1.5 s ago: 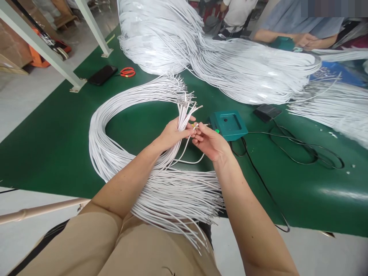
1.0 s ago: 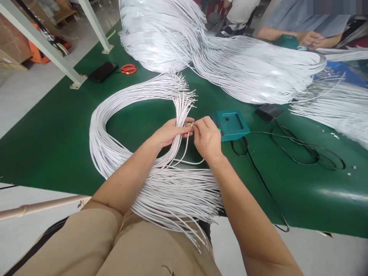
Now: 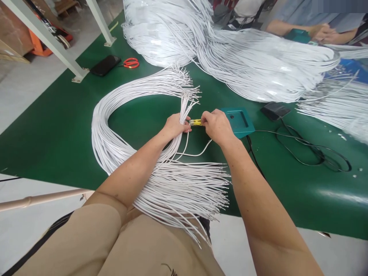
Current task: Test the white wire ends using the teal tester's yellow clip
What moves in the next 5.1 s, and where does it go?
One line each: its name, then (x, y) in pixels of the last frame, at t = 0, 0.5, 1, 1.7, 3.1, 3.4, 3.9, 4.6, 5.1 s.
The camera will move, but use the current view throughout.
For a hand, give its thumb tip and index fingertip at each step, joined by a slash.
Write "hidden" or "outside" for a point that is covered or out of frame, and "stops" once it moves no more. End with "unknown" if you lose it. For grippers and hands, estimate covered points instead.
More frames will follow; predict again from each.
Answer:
left hand: (190, 129)/(189, 120) (190, 127)/(189, 119) (192, 129)/(192, 119) (196, 133)/(191, 126) (194, 131)/(198, 123) (191, 127)/(191, 119) (190, 129)/(188, 119) (189, 130)/(189, 121) (192, 126)/(191, 116)
right hand: (206, 121)/(202, 121) (211, 117)/(214, 108) (184, 151)/(185, 157) (195, 123)/(196, 126) (198, 125)/(194, 130) (204, 122)/(201, 120) (207, 121)/(203, 124) (213, 116)/(216, 108) (186, 136)/(183, 138)

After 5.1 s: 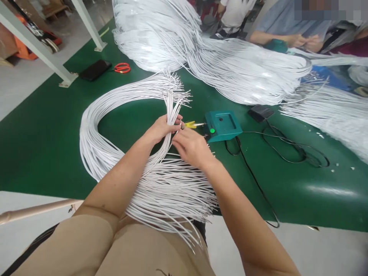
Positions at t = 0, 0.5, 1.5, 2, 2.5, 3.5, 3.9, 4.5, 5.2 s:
bundle of white wires: (171, 122) (174, 122) (181, 124) (178, 123) (175, 122) (174, 124) (173, 122) (176, 122) (179, 124)
left hand: (183, 128)/(181, 119) (188, 127)/(186, 122) (192, 129)/(187, 125) (193, 127)/(189, 120) (188, 127)/(186, 119) (183, 131)/(182, 123) (186, 126)/(183, 117) (188, 126)/(186, 120) (194, 128)/(184, 125)
right hand: (177, 139)/(175, 141) (181, 143)/(182, 148) (198, 114)/(193, 123) (198, 117)/(193, 122) (194, 122)/(192, 122) (207, 120)/(210, 109) (183, 135)/(179, 136) (186, 135)/(188, 141) (193, 119)/(192, 123)

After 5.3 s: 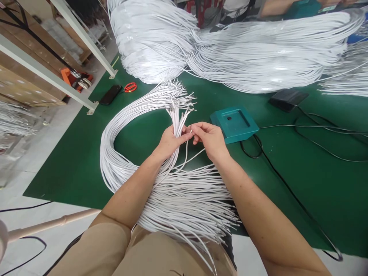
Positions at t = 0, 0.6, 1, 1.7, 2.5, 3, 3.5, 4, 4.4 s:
left hand: (193, 135)/(184, 132) (195, 138)/(184, 135) (192, 134)/(186, 128) (188, 135)/(185, 127) (186, 138)/(185, 131) (185, 137)/(183, 128) (185, 132)/(185, 125) (190, 141)/(186, 132) (190, 138)/(182, 132)
right hand: (190, 126)/(190, 129) (194, 121)/(193, 132) (193, 123)/(189, 127) (198, 129)/(193, 126) (200, 128)/(196, 130) (208, 122)/(209, 110) (181, 166)/(188, 172) (187, 133)/(190, 135) (189, 131)/(190, 132)

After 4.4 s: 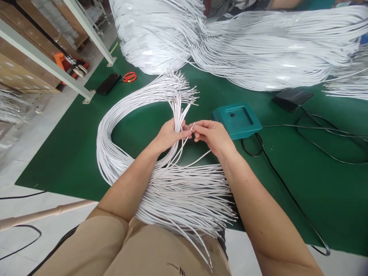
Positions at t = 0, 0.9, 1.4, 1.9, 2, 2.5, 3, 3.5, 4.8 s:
bundle of white wires: (178, 128) (177, 128) (177, 127) (175, 126) (175, 126) (178, 127) (174, 125) (176, 125) (185, 133)
left hand: (192, 133)/(184, 126) (192, 131)/(188, 122) (191, 129)/(191, 121) (188, 130)/(185, 122) (187, 130)/(185, 122) (187, 133)/(186, 125) (187, 130)/(184, 122) (188, 128)/(188, 123) (201, 138)/(194, 132)
right hand: (192, 126)/(192, 127) (192, 119)/(192, 126) (194, 124)/(192, 130) (202, 123)/(197, 124) (203, 124)/(198, 125) (206, 119)/(204, 114) (204, 123)/(202, 118) (185, 151)/(187, 158) (198, 116)/(198, 130)

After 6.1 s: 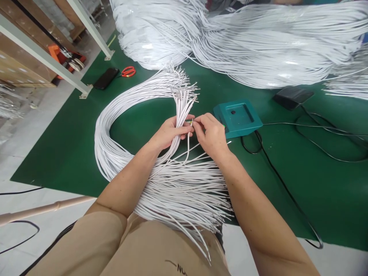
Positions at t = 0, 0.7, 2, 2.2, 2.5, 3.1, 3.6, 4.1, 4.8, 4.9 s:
left hand: (193, 129)/(194, 118) (189, 129)/(187, 118) (189, 127)/(186, 122) (188, 125)/(188, 120) (191, 130)/(188, 121) (196, 128)/(185, 124) (197, 131)/(186, 128) (195, 127)/(189, 120) (195, 128)/(194, 119) (194, 128)/(194, 118)
right hand: (197, 121)/(194, 126) (203, 122)/(198, 122) (183, 140)/(181, 141) (185, 151)/(184, 156) (191, 135)/(190, 140) (194, 121)/(193, 124) (198, 113)/(195, 126) (195, 118)/(192, 121) (196, 119)/(195, 121) (193, 121)/(193, 124)

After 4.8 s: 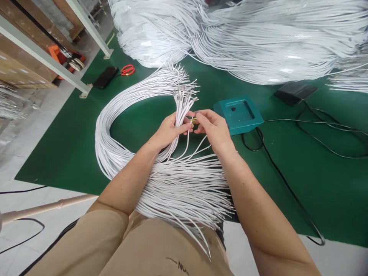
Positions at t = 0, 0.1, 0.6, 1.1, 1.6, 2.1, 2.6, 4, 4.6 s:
left hand: (194, 125)/(193, 116) (194, 125)/(193, 116) (187, 126)/(186, 116) (186, 126)/(184, 117) (186, 128)/(185, 120) (185, 126)/(183, 118) (187, 122)/(186, 116) (191, 120)/(191, 118) (199, 129)/(192, 121)
right hand: (195, 116)/(194, 119) (193, 119)/(192, 121) (201, 119)/(197, 118) (203, 118)/(199, 120) (202, 116)/(200, 117) (215, 112)/(217, 99) (184, 154)/(184, 159) (186, 125)/(187, 131) (193, 119)/(195, 123)

